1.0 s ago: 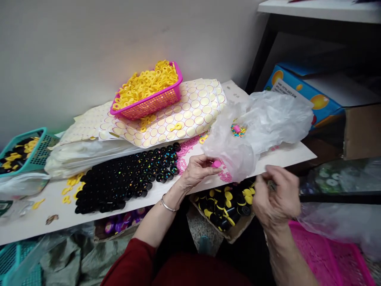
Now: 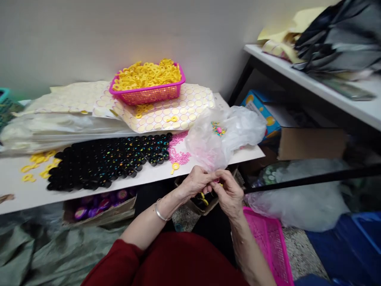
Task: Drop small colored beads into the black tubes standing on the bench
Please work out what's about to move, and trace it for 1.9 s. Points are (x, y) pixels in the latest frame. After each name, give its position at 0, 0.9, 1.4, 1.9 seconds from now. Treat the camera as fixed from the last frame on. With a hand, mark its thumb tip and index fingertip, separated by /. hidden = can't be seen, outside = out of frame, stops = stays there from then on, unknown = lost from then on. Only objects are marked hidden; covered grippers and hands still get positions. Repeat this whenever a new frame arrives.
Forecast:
small pink plastic piece: (215, 182) outside hidden hidden
left hand: (221, 170)/(214, 183) (196, 198)/(192, 200) (193, 198)/(191, 200) (193, 205)/(194, 196)
right hand: (214, 182)/(214, 177) outside unknown

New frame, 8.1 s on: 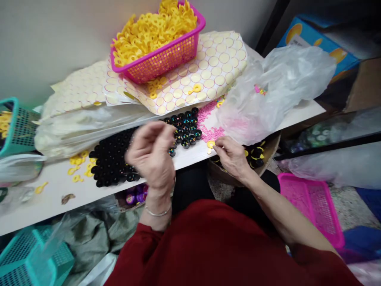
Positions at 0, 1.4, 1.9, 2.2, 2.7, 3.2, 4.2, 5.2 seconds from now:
translucent plastic bag of colored beads: (274, 89) (275, 87) (292, 79) (311, 69) (310, 85) stops
yellow key-shaped plastic piece: (211, 145) (230, 130) (231, 128) (231, 128) (231, 128) (228, 123) (234, 114) (250, 124)
short black tube: hidden (183, 143) (184, 143) (184, 144) (212, 150) (215, 143) (212, 143) (212, 147)
left hand: (178, 132)/(170, 131) (188, 144)/(180, 138) (189, 144)/(180, 137) (188, 144)/(181, 139) (216, 151)/(213, 145) (220, 147)/(216, 140) (218, 145)/(213, 139) (219, 149)/(212, 143)
right hand: (215, 146)/(215, 148) (233, 123)/(233, 122) (291, 84)/(294, 87) (305, 89)/(303, 88) (232, 132)/(232, 133) (233, 128)/(229, 129) (233, 118)/(232, 119) (224, 144)/(224, 147)

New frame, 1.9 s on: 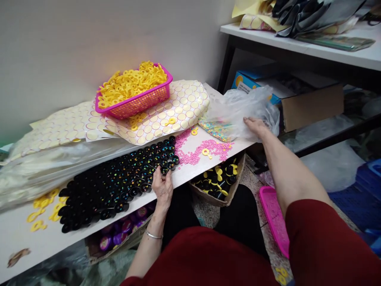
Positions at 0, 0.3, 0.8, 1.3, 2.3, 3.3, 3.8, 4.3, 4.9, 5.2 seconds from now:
translucent plastic bag of colored beads: (241, 114) (248, 109) (248, 120) stops
yellow key-shaped plastic piece: (206, 152) (206, 152) (206, 152) (202, 148) (205, 141) (219, 148) stops
short black tube: (164, 170) (164, 170) (189, 174) (192, 168) (190, 167) (189, 171) (189, 171) (190, 171) (195, 170) (193, 169)
left hand: (168, 171)/(160, 164) (168, 171)/(161, 166) (193, 175)/(190, 169) (197, 170)/(193, 164) (194, 169)/(190, 164) (195, 173)/(190, 168) (195, 173)/(190, 168) (195, 173)/(190, 167) (200, 173)/(196, 167) (198, 171)/(194, 167)
right hand: (243, 116)/(246, 117) (251, 120)/(251, 119) (207, 155)/(207, 156) (207, 152)/(205, 153) (205, 144)/(205, 144) (200, 167)/(201, 170) (203, 164)/(203, 167) (210, 158)/(211, 160) (218, 156)/(216, 158) (215, 160)/(214, 162)

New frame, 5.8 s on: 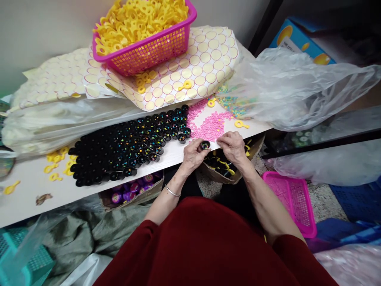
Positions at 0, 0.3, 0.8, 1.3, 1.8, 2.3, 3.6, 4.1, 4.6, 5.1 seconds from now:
short black tube: (205, 145) (205, 146) (205, 146) (204, 146) (204, 146) (205, 146) (204, 148) (207, 145) (203, 145) (179, 148)
left hand: (210, 149)/(206, 143) (210, 149)/(206, 144) (210, 149)/(206, 143) (210, 148)/(206, 142) (210, 148)/(206, 143) (210, 149)/(206, 143) (207, 150)/(208, 143) (212, 150)/(208, 144) (209, 147)/(205, 142) (183, 148)/(180, 145)
right hand: (218, 140)/(216, 142) (216, 140)/(215, 142) (213, 140)/(212, 141) (210, 139)/(210, 139) (222, 136)/(221, 141) (221, 142)/(220, 144) (207, 144)/(205, 147) (221, 136)/(220, 136) (220, 124)/(219, 125) (219, 125)/(217, 128)

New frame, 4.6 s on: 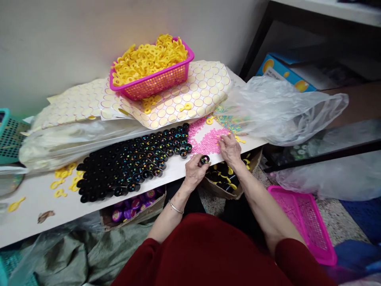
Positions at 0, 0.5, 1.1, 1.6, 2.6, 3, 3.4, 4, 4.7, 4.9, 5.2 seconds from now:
short black tube: (204, 160) (182, 163) (176, 159) stops
pile of small pink beads: (208, 141) (208, 141) (208, 141) (208, 141) (208, 141) (213, 134) (215, 134) (220, 133) (222, 131) stops
left hand: (210, 161)/(207, 157) (186, 163)/(183, 160) (201, 164)/(204, 170) (204, 165)/(205, 169) (185, 163)/(187, 167) stops
right hand: (220, 140)/(218, 141) (219, 141)/(218, 144) (205, 166)/(201, 167) (205, 167)/(202, 168) (203, 152)/(194, 142) (196, 142)/(193, 137) (189, 141)/(187, 133) (206, 130)/(205, 131) (206, 134)/(204, 135) (197, 153)/(195, 152) (209, 138)/(209, 139)

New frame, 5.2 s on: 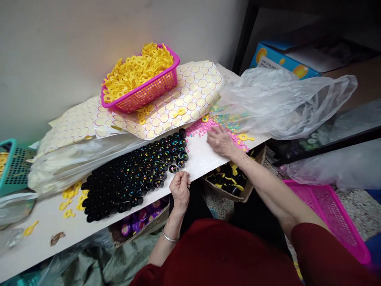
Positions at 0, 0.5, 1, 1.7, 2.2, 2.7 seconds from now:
yellow key-shaped plastic piece: (244, 137) (253, 136) (244, 123) (239, 127) stops
pile of small pink beads: (219, 133) (216, 131) (205, 129) (209, 132) stops
left hand: (186, 173)/(188, 176) (187, 172)/(188, 175) (188, 172)/(189, 175) (187, 172)/(190, 177) (189, 175)/(192, 179) (194, 179)/(197, 186)
right hand: (207, 142)/(207, 142) (219, 143)/(239, 131) (214, 124)/(230, 114) (188, 151)/(187, 151) (191, 177)/(187, 176) (197, 183)/(194, 188)

